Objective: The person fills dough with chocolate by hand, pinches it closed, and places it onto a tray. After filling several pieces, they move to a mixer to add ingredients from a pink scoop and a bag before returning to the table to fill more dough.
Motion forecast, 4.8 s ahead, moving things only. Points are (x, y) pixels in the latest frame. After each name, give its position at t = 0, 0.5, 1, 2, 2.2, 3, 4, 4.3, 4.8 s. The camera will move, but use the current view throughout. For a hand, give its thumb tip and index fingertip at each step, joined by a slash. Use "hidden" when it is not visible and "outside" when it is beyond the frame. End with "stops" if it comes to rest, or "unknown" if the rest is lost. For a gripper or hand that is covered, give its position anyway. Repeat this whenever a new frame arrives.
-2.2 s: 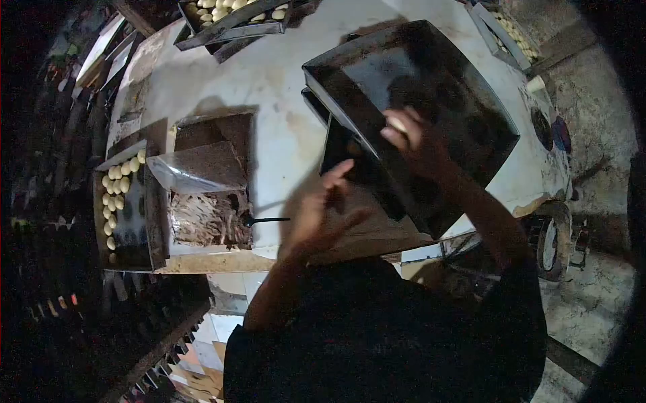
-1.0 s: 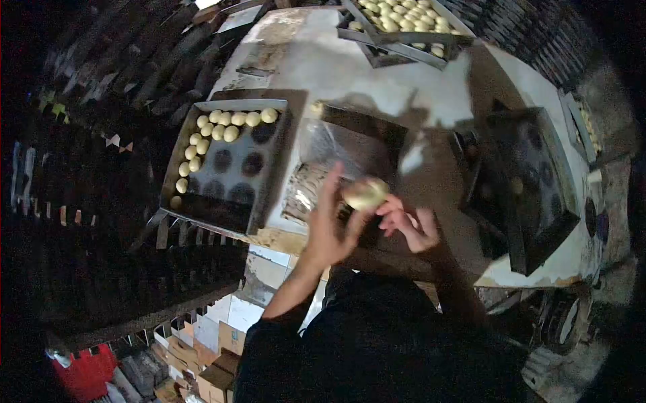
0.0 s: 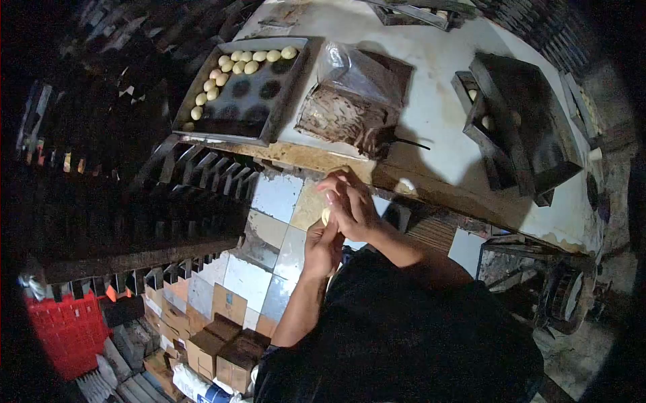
pale dough ball: (327, 216) (322, 164) (337, 105) (343, 99) (274, 135) (284, 273) (530, 155) (547, 115) (531, 114)
black-handled spoon: (404, 141) (390, 137) (390, 129) (407, 142) stops
left hand: (329, 216)/(344, 212) (314, 177)/(327, 174) (317, 129)/(325, 125) (355, 131)/(340, 111) (299, 176)/(262, 143) (300, 284)/(300, 236) (523, 147)/(519, 143) (527, 157)/(526, 133) (359, 108)/(352, 101)
right hand: (329, 196)/(325, 186) (406, 148)/(398, 130) (396, 141)/(397, 139) (349, 120)/(354, 106) (302, 159)/(303, 141) (312, 277)/(311, 261) (542, 158)/(540, 142) (550, 113)/(545, 108) (541, 96)/(544, 87)

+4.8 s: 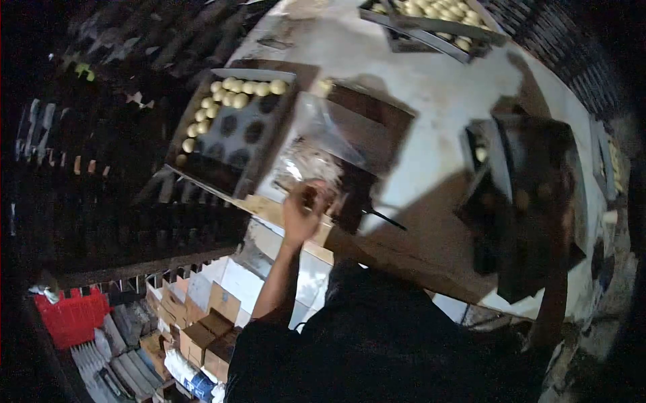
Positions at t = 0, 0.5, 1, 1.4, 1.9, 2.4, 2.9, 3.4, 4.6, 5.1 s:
pale dough ball: (240, 101) (246, 95) (418, 221) (384, 320) (274, 320) (268, 264) (296, 214) (317, 203) (231, 348) (376, 356)
black-handled spoon: (384, 218) (384, 218) (384, 218) (384, 218) (384, 218) (366, 206) (363, 200) (364, 205) (384, 219) (384, 219)
left hand: (321, 192)/(316, 182) (250, 93)/(243, 99) (414, 247)/(399, 178) (386, 333)/(363, 276) (267, 314)/(282, 310) (260, 264)/(273, 257) (284, 212)/(292, 203) (299, 199)/(314, 198) (241, 368)/(215, 351) (392, 400)/(381, 370)
right hand: (558, 193)/(566, 180) (503, 246)/(506, 235) (413, 236)/(419, 205) (388, 313)/(387, 299) (272, 310)/(270, 301) (379, 223)/(370, 206) (372, 207)/(366, 203) (377, 223)/(371, 206) (226, 376)/(216, 369) (398, 385)/(404, 390)

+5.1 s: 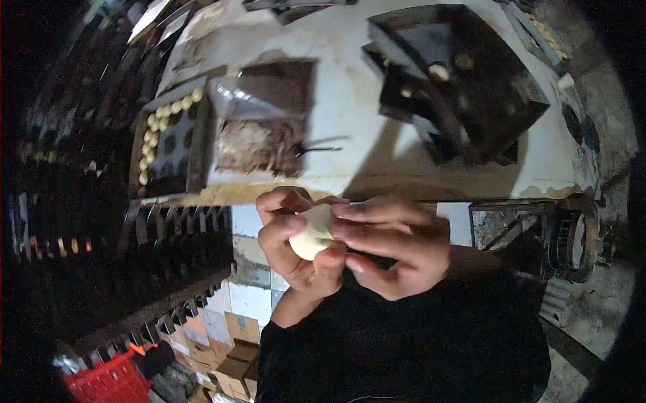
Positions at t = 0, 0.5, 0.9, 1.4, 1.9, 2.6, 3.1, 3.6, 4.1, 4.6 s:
pale dough ball: (313, 232) (438, 139) (497, 79) (489, 58) (492, 60) (492, 60) (492, 60) hidden hidden hidden
left hand: (345, 269)/(298, 219) (481, 121)/(470, 120) (496, 133)/(480, 108) (473, 127)/(468, 109) (467, 133)/(465, 117) (466, 135)/(461, 119) (386, 234)/(374, 210) outside unknown
right hand: (350, 251)/(342, 237) (499, 128)/(492, 114) (504, 61)/(497, 60) (484, 53)/(485, 33) (427, 73)/(420, 61) (438, 87)/(425, 64) (385, 115)/(378, 90) (295, 297)/(295, 295) (245, 342)/(244, 335) outside

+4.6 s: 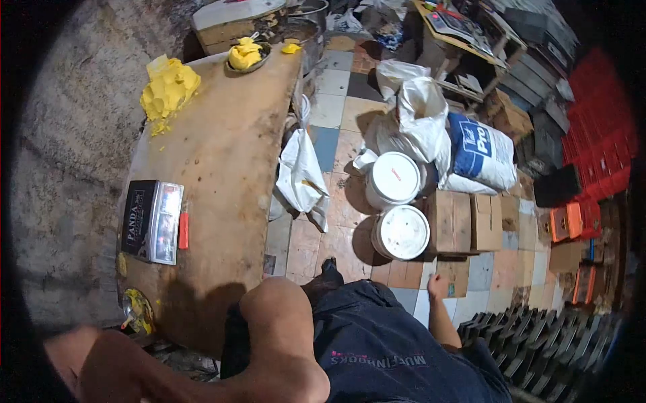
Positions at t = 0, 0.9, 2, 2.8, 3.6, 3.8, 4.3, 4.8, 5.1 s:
red-handled dough scraper: hidden hidden outside outside outside outside outside (325, 13) (324, 11)
right hand: (433, 274)/(433, 279) (417, 117)/(418, 122) (401, 48)/(406, 51) outside outside outside (320, 13)/(319, 14) stops

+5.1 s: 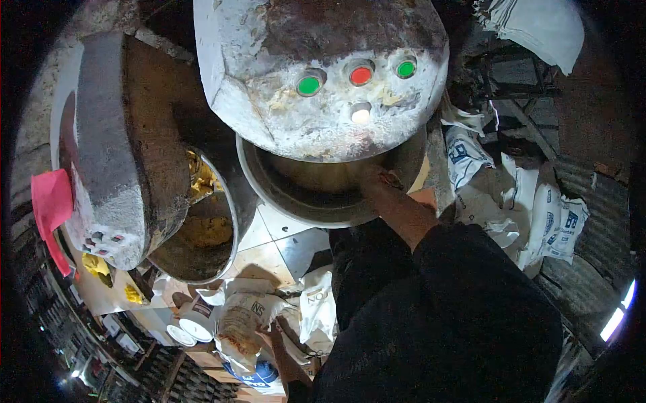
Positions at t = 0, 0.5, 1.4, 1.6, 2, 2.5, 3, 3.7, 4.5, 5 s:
red-handled dough scraper: (391, 178) (390, 173) (393, 173) (394, 172) (393, 172) (395, 169) (400, 162) (384, 156) (364, 149) (355, 152)
left hand: (273, 321)/(259, 321) (277, 320)/(269, 322) (286, 321)/(274, 324) (285, 324)/(272, 328) (285, 331)/(271, 336) (286, 331)/(273, 337) (290, 334)/(280, 342) (291, 336)/(280, 340) (305, 332)/(294, 336) (292, 331)/(285, 334)
right hand: (376, 182)/(380, 178) (378, 174)/(379, 169) (386, 174)/(384, 171) (386, 174)/(386, 171) (385, 177)/(386, 176) (387, 167)/(390, 164) (383, 164)/(387, 162) (393, 152)/(388, 146) (362, 147)/(361, 137) (346, 160)/(344, 150)

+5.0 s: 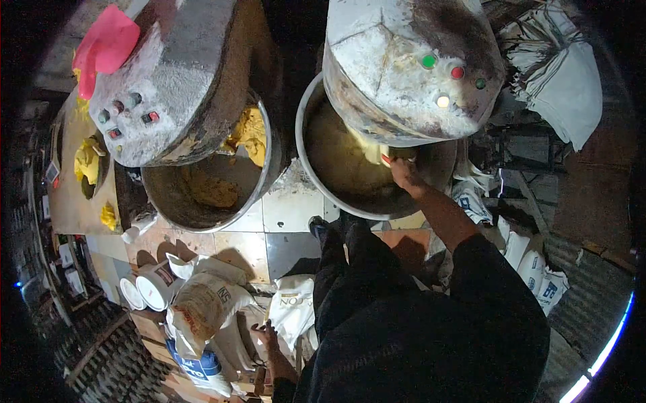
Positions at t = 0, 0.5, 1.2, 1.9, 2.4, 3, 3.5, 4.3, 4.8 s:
red-handled dough scraper: (394, 156) (397, 155) (402, 155) (352, 137) (380, 149) (392, 158) (396, 165) (360, 219) (336, 215)
left hand: (266, 319)/(256, 321) (281, 320)/(270, 321) (301, 333)/(290, 335) (298, 338)/(292, 338) (295, 338)/(290, 339) (302, 336)/(297, 336) (306, 328)/(300, 328) (351, 228)/(353, 220) (327, 220)/(326, 211)
right hand: (384, 161)/(385, 151) (391, 182)/(396, 186) (409, 159)/(401, 149) (358, 144)/(357, 138) (390, 137)/(395, 137) (392, 145)/(396, 141) (398, 156)/(398, 154) (438, 290)/(445, 276) (401, 241)/(410, 233)

